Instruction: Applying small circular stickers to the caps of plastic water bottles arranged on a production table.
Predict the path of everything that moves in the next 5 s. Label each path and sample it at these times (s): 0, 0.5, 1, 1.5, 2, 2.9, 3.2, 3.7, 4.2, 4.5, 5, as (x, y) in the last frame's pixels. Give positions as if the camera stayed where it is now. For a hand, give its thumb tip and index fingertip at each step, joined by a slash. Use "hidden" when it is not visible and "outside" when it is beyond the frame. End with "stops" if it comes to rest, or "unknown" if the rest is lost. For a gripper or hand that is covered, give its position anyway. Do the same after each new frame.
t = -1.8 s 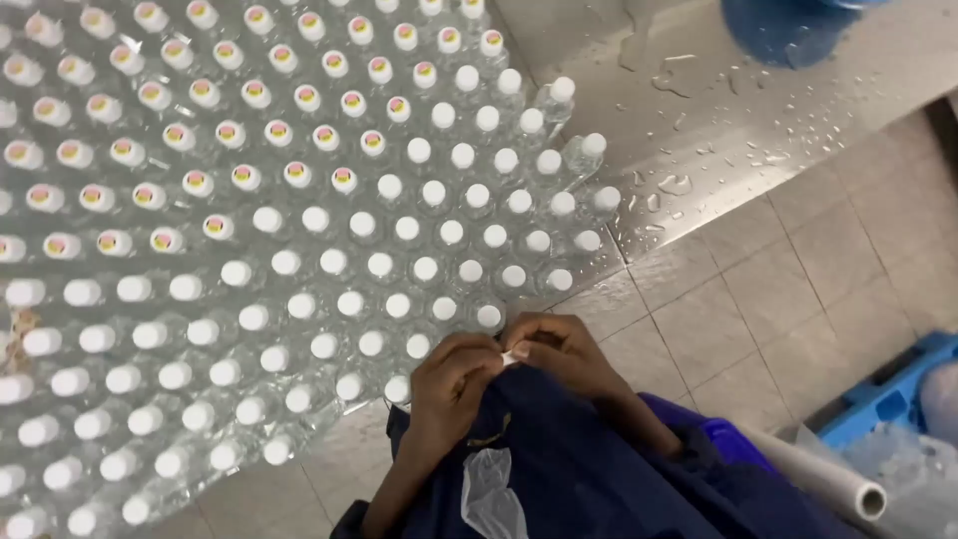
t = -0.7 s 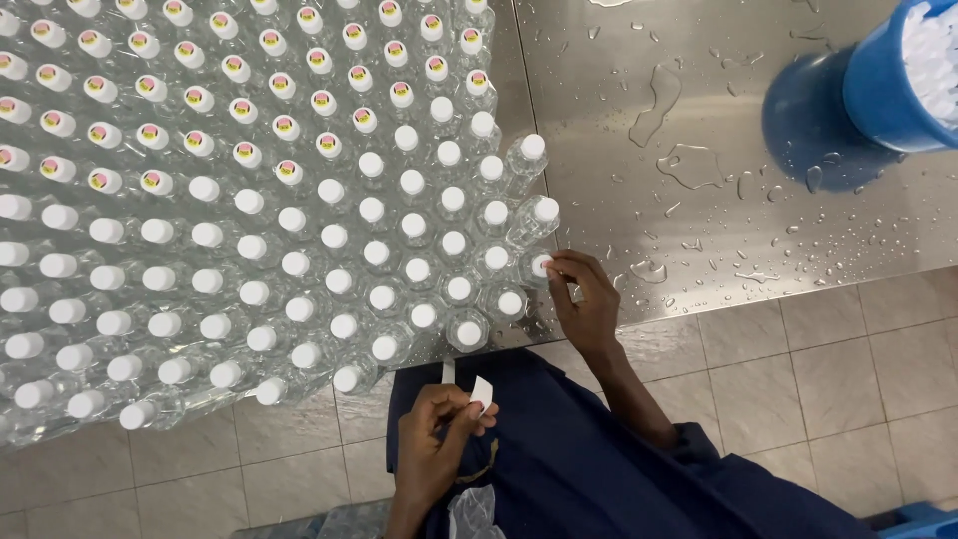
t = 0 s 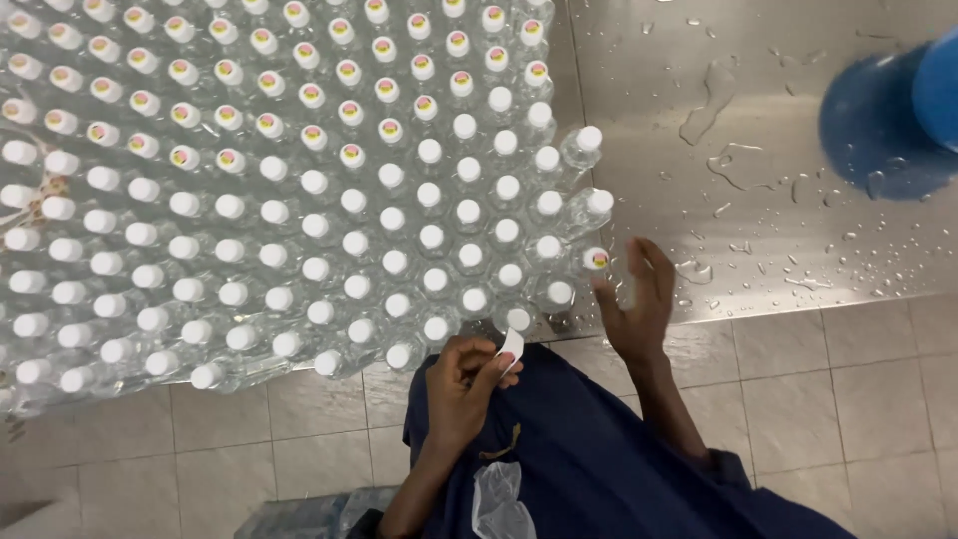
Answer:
white sticker backing strip: (512, 346) (486, 354) (475, 345) (488, 346) (493, 340) (468, 371) (476, 358) (517, 340) (530, 335) (516, 342) (461, 357)
round pink and yellow sticker: hidden hidden (484, 348) (493, 345) (501, 341) (602, 196) (607, 191) (609, 200) stops
round pink and yellow sticker: hidden hidden hidden hidden hidden hidden hidden hidden (538, 335) (560, 250) (590, 135)
left hand: (506, 359)/(493, 347) (500, 368)/(493, 354) (478, 360)/(477, 352) (488, 352)/(483, 348) (494, 345)/(489, 337) (464, 362)/(471, 366) (471, 342)/(469, 356) (511, 326)/(506, 338) (527, 335)/(529, 325) (513, 337)/(511, 350) (457, 353)/(461, 366)
right hand: (597, 280)/(631, 242) (502, 359)/(494, 347) (491, 356)/(484, 335) (499, 348)/(496, 339) (506, 339)/(506, 336) (601, 197)/(620, 171) (622, 190)/(619, 183) (535, 340)/(538, 317) (542, 336)/(538, 322) (549, 297)/(550, 287) (598, 136)/(597, 134)

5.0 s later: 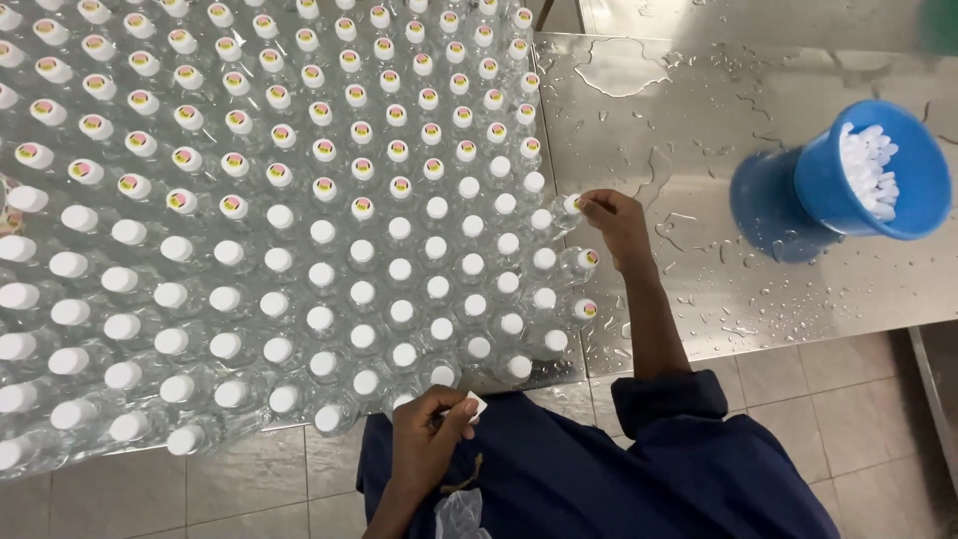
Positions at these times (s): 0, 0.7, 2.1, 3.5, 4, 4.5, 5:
white sticker backing strip: (474, 406) (463, 413) (531, 399) (487, 362) (494, 363) (514, 395) (506, 389)
round pink and yellow sticker: hidden hidden hidden hidden (499, 360) (552, 218) (544, 221)
left hand: (472, 401)/(473, 414) (460, 407)/(459, 423) (536, 400)/(525, 407) (494, 358)/(477, 377) (494, 367)/(490, 364) (514, 392)/(504, 408) (505, 385)/(496, 400)
right hand: (581, 204)/(579, 202) (602, 198)/(587, 191) (560, 186)/(559, 191) (510, 376)/(500, 350) (502, 361)/(496, 354) (553, 215)/(557, 216) (544, 219)/(547, 222)

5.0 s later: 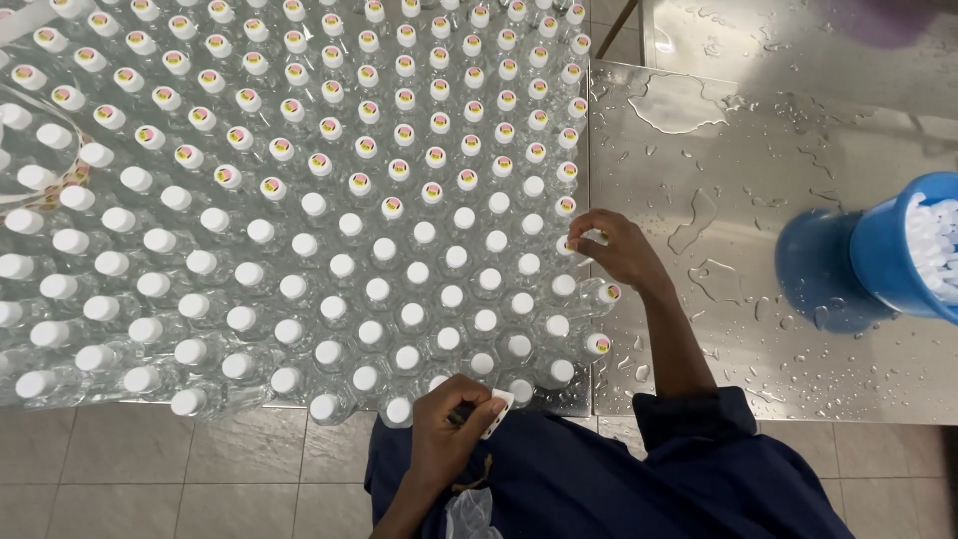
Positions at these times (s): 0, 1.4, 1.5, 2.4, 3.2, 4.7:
white sticker backing strip: (500, 404) (497, 373) (501, 379) (510, 415) (512, 490) hidden
round pink and yellow sticker: (569, 243) (575, 268) stops
round pink and yellow sticker: hidden (501, 369) (507, 370) (532, 260) (541, 272) (541, 272)
left hand: (500, 400)/(489, 414) (498, 373)/(496, 378) (498, 378)/(492, 388) (511, 402)/(500, 422) (514, 472)/(504, 483) outside
right hand: (570, 241)/(573, 245) (506, 369)/(502, 363) (511, 366)/(508, 361) (526, 259)/(533, 242) (520, 428)/(500, 429) outside

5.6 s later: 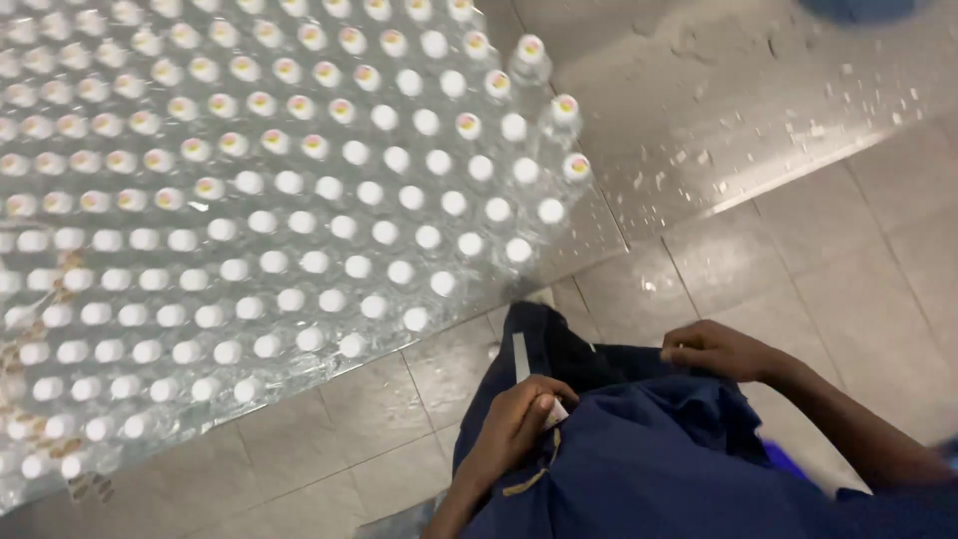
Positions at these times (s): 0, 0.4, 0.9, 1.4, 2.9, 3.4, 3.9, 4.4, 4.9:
white sticker backing strip: (555, 413) (508, 315) (512, 283) (481, 301) (498, 283) (508, 277) (534, 306) stops
round pink and yellow sticker: hidden hidden hidden (486, 290) (562, 146) stops
round pink and yellow sticker: hidden hidden hidden hidden hidden (520, 275) (572, 202) stops
left hand: (549, 394)/(574, 398) (492, 306)/(506, 316) (510, 285)/(508, 273) (482, 297)/(475, 314) (492, 269)/(495, 297) (512, 278)/(504, 260) (535, 301)/(529, 316) stops
right hand: (661, 355)/(680, 373) (577, 293)/(560, 282) (524, 280)/(512, 264) (486, 281)/(483, 281) (558, 163)/(562, 158) (522, 277)/(516, 263) (569, 207)/(570, 210) (573, 192)/(575, 191) (567, 184)/(571, 169)

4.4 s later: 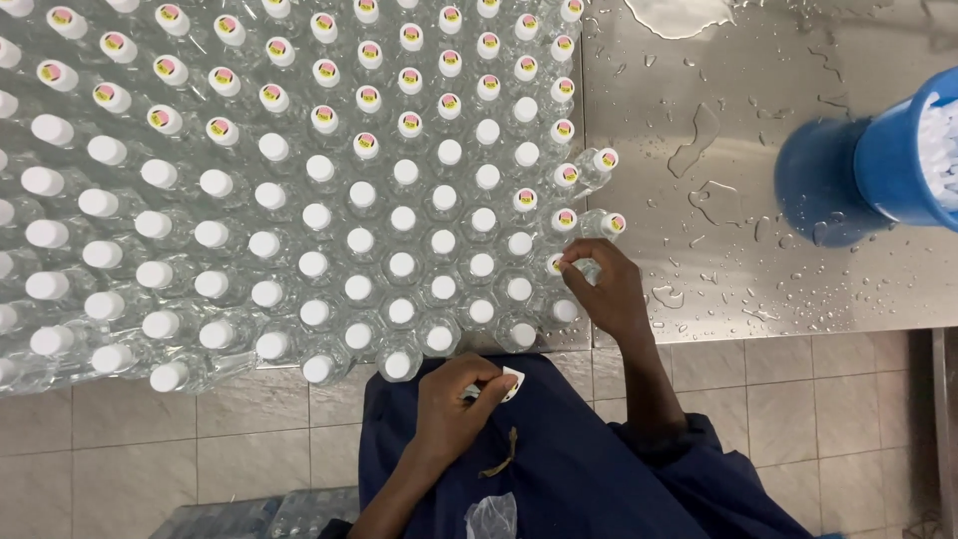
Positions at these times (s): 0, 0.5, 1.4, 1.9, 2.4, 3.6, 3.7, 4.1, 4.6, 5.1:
white sticker backing strip: (512, 383) (513, 386) (523, 374) (528, 395) (526, 393) (509, 378) (509, 384) (501, 389) (500, 383) (492, 370)
round pink and yellow sticker: hidden hidden (530, 373) (565, 314) stops
round pink and yellow sticker: hidden hidden hidden hidden hidden (520, 376) (532, 335) (521, 291) stops
left hand: (514, 376)/(503, 392) (514, 380)/(503, 395) (526, 377)/(523, 370) (537, 390)/(518, 408) (533, 387)/(515, 407) (515, 377)/(504, 380) (514, 378)/(502, 382) (505, 383)/(494, 393) (504, 376)/(493, 387) (494, 355)/(481, 371)
right hand: (563, 264)/(565, 262) (559, 253)/(563, 236) (533, 378)/(531, 363) (566, 318)/(569, 316) (561, 314)/(571, 295) (516, 372)/(514, 363) (529, 340)/(529, 333) (525, 292)/(523, 291) (520, 290)/(528, 264) (534, 293)/(526, 287)

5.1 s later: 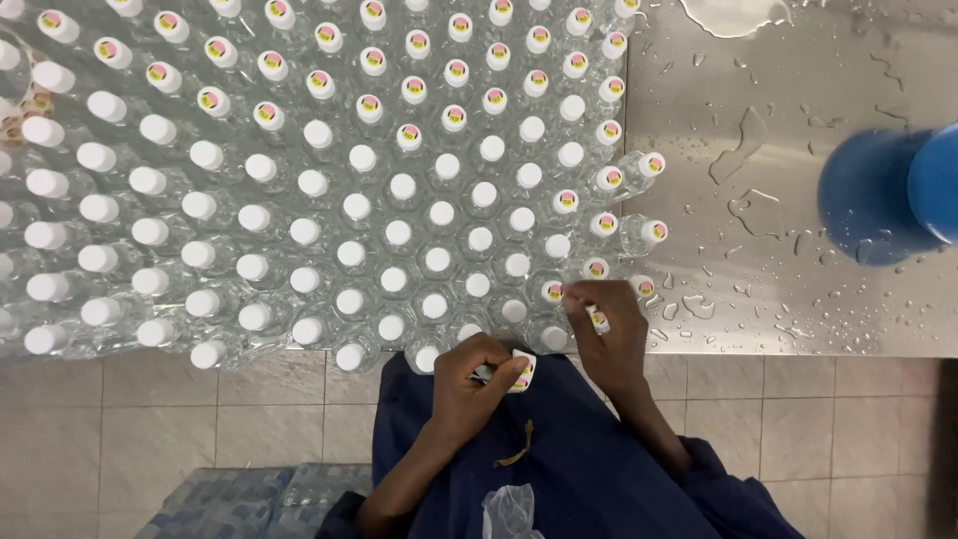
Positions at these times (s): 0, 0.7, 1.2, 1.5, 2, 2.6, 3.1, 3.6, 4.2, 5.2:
white sticker backing strip: (522, 371) (530, 370) (526, 388) (525, 388) (532, 392) (517, 388) (519, 370) (519, 395) (512, 391) (497, 373)
round pink and yellow sticker: hidden (538, 368) (555, 339) (554, 338) (554, 340) (559, 336) hidden hidden hidden hidden
round pink and yellow sticker: hidden hidden hidden hidden hidden hidden (526, 370) (518, 315) (511, 313) (513, 309)
left hand: (525, 357)/(511, 371) (536, 379)/(524, 371) (534, 391)/(512, 401) (535, 390)/(511, 403) (540, 392)/(519, 404) (524, 380)/(503, 394) (516, 369)/(518, 363) (525, 389)/(508, 401) (516, 384)/(502, 397) (497, 373)/(495, 367)
right hand: (570, 297)/(562, 290) (539, 364)/(537, 355) (558, 338)/(559, 338) (553, 340)/(558, 337) (557, 334)/(560, 329) (527, 387)/(526, 370) (526, 371)/(522, 359) (524, 314)/(523, 315) (509, 312)/(513, 282) (503, 377)/(496, 361)

